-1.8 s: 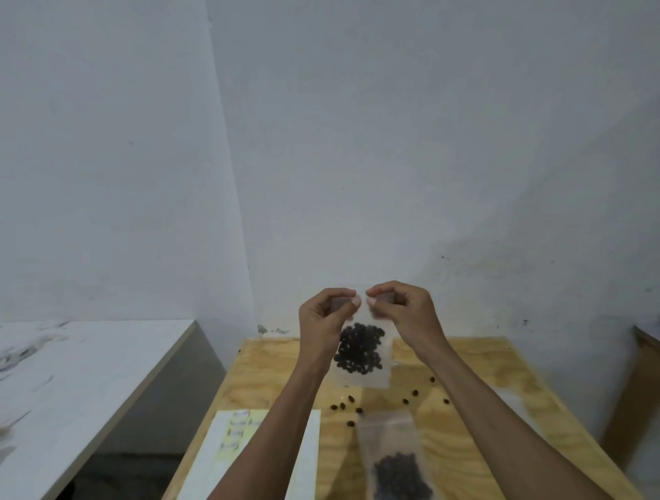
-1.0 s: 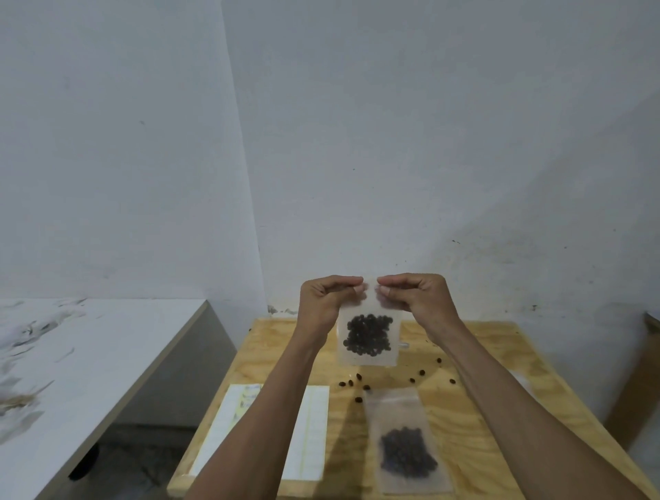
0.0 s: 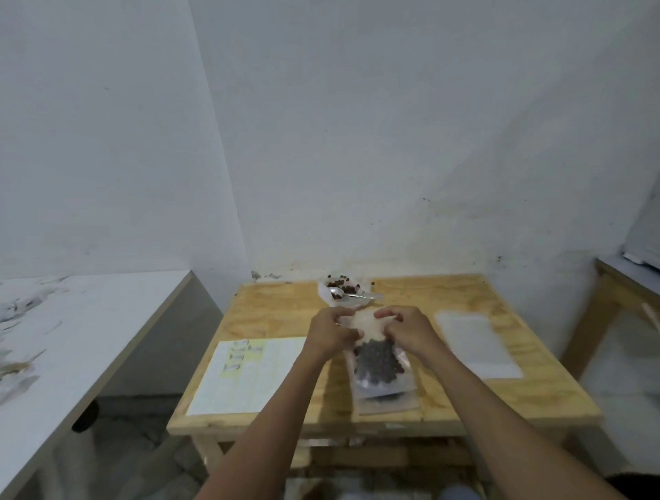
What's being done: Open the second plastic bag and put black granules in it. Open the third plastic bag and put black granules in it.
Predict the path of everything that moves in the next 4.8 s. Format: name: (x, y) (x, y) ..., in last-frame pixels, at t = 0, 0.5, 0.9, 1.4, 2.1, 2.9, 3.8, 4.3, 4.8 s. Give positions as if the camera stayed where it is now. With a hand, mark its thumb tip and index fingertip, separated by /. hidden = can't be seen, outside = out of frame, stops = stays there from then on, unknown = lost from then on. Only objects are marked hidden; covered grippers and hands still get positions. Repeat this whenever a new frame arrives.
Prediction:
translucent zip bag: (377, 356) (379, 370) stops
translucent zip bag: (477, 344) (477, 344) (477, 344) (480, 344) (474, 313) (372, 275) (362, 282) (360, 287) (356, 282)
left hand: (362, 335)/(352, 314) (364, 349)/(352, 331) (384, 328)/(374, 316) (469, 334)/(450, 324) (442, 304)/(453, 290) (375, 247)/(364, 255) (355, 269)/(354, 261) (343, 281)/(354, 265) (346, 270)/(350, 263)
right hand: (385, 331)/(373, 316) (380, 352)/(373, 334) (394, 325)/(394, 315) (479, 335)/(493, 325) (480, 298)/(502, 278) (374, 265)/(381, 248) (361, 268)/(353, 264) (363, 275)/(356, 261) (373, 267)/(359, 254)

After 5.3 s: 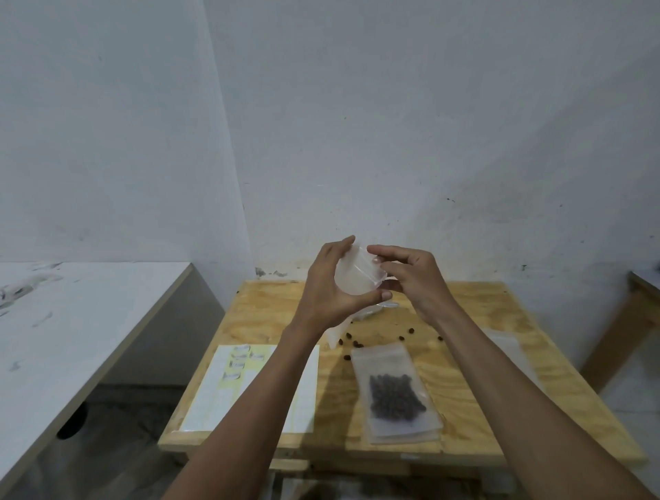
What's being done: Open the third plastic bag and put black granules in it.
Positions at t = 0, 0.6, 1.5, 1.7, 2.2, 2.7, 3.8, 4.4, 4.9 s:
translucent zip bag: (354, 283) (328, 297) (336, 291) (333, 302) (331, 300) (337, 299) stops
metal spoon: (387, 304) (387, 304) (370, 283) (372, 288) (364, 294) (372, 280) (375, 288) (374, 292) (375, 275)
left hand: (389, 293)/(353, 240) (357, 300)/(326, 266) (362, 290)/(340, 269) (360, 279)/(342, 269) (353, 276)/(341, 267) (362, 309)/(332, 274) (361, 267)/(342, 266) (357, 269)/(340, 262) (362, 303)/(331, 273)
right hand: (382, 265)/(370, 250) (383, 282)/(381, 283) (388, 288)/(382, 284) (382, 293)/(377, 290) (372, 297)/(365, 295) (386, 284)/(383, 286) (389, 292)/(386, 295) (382, 298)/(389, 299) (392, 285)/(400, 283)

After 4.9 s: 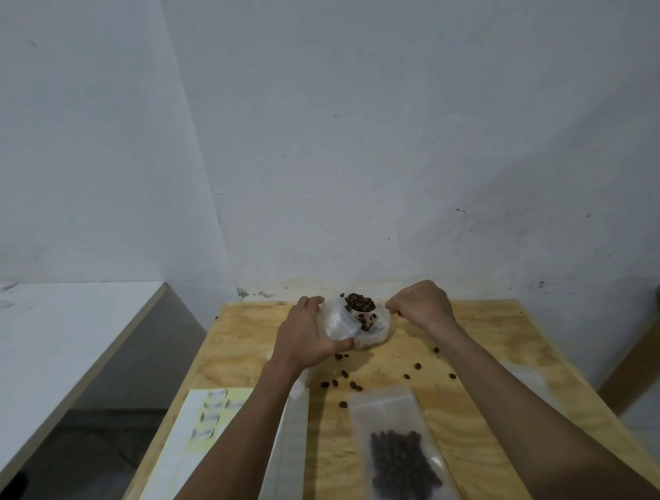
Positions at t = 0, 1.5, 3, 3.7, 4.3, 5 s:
translucent zip bag: (330, 330) (332, 325) (325, 317) (363, 315) (370, 322) (363, 335)
metal spoon: (374, 305) (375, 307) (404, 341) stops
left hand: (360, 339)/(322, 298) (360, 334)/(325, 294) (355, 301)/(307, 276) (338, 262)/(329, 239) (356, 265)/(355, 254) (357, 273)/(357, 260)
right hand: (394, 314)/(405, 313) (394, 317)/(405, 316) (368, 285)/(366, 286) (372, 256)/(370, 249) (374, 258)/(373, 248) (368, 269)/(366, 256)

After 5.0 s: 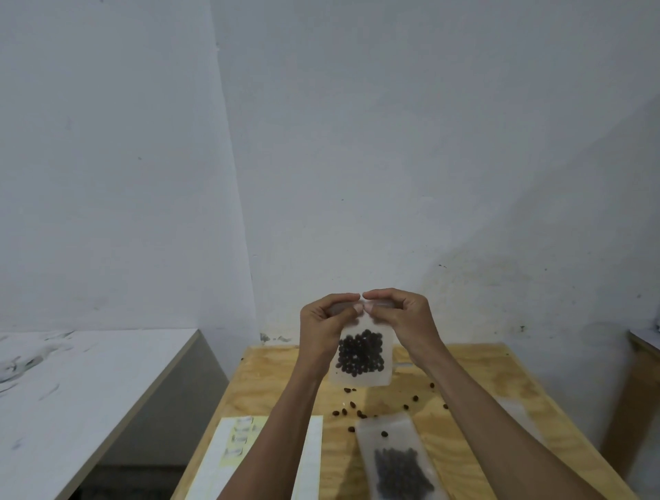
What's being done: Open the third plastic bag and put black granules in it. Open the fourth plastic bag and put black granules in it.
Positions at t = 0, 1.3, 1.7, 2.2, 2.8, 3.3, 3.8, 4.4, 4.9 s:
translucent zip bag: (362, 344) (403, 463) stops
translucent zip bag: (516, 423) (516, 423) (516, 423) (514, 437) (474, 389) (382, 355) (366, 355) (357, 350) (364, 361)
left hand: (358, 309)/(358, 299) (367, 422)/(362, 391) (458, 396)/(454, 389) (477, 403)/(473, 392) (451, 359)/(460, 348) (382, 313)/(364, 318) (352, 332)/(344, 327) (350, 333)/(354, 321) (350, 346)/(357, 330)
right hand: (367, 306)/(365, 296) (391, 418)/(400, 412) (485, 388)/(489, 385) (521, 411)/(526, 400) (501, 336)/(495, 337) (386, 331)/(396, 320) (364, 335)/(370, 326) (359, 333)/(352, 324) (379, 343)/(367, 331)

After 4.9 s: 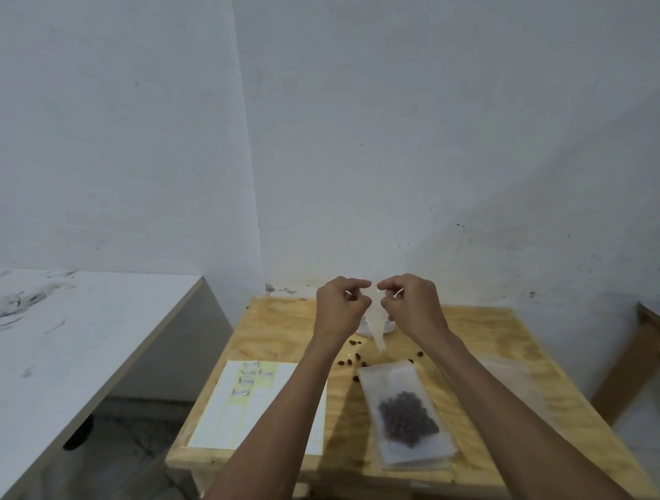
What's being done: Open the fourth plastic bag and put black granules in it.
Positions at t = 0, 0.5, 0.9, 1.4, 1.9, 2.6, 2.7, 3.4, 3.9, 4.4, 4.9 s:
translucent zip bag: (376, 314) (363, 292) (361, 301) (352, 299) (341, 298) (359, 294) (359, 292) (353, 298) (357, 304) (353, 303) (359, 298)
metal spoon: (394, 321) (394, 321) (394, 321) (394, 321) (370, 316) (381, 312) (384, 316) (385, 299) (377, 299) (385, 311) (381, 316)
left hand: (361, 300)/(370, 284) (391, 313)/(363, 250) (391, 320)/(356, 271) (376, 310)/(344, 281) (359, 302)/(338, 287) (368, 274)/(355, 286) (366, 273)/(354, 281) (371, 319)/(344, 286) (376, 316)/(343, 293) (370, 284)/(353, 288) (362, 276)/(355, 293)
right hand: (391, 298)/(380, 285) (384, 288)/(373, 268) (389, 290)/(374, 269) (388, 282)/(385, 277) (390, 318)/(380, 317) (399, 320)/(395, 321) (394, 324)/(395, 330) (396, 304)/(397, 309) (393, 297)/(384, 297) (401, 316)/(392, 317) (387, 317)/(388, 321)

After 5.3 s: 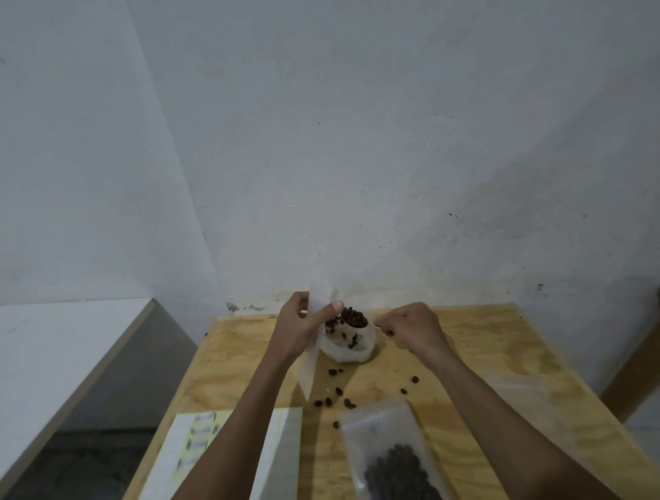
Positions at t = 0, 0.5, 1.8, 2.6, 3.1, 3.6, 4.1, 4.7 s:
translucent zip bag: (313, 338) (324, 332) (342, 343) (334, 341) (317, 334) (304, 331) (318, 331) (358, 340)
metal spoon: (368, 323) (365, 302) (367, 333) (371, 317) (370, 296) (353, 335) (362, 344) hidden
left hand: (338, 304)/(325, 298) (354, 333)/(311, 293) (372, 363)/(341, 306) (356, 357)/(320, 316) (353, 332)/(310, 303) (335, 312)/(299, 285) (352, 311)/(301, 279) (336, 282)/(338, 277)
right hand: (380, 326)/(385, 331) (381, 299)/(379, 306) (379, 337)/(369, 339) (384, 312)/(377, 316) (389, 295)/(379, 295) (372, 333)/(363, 340) (331, 301)/(330, 298) (360, 279)/(360, 274)

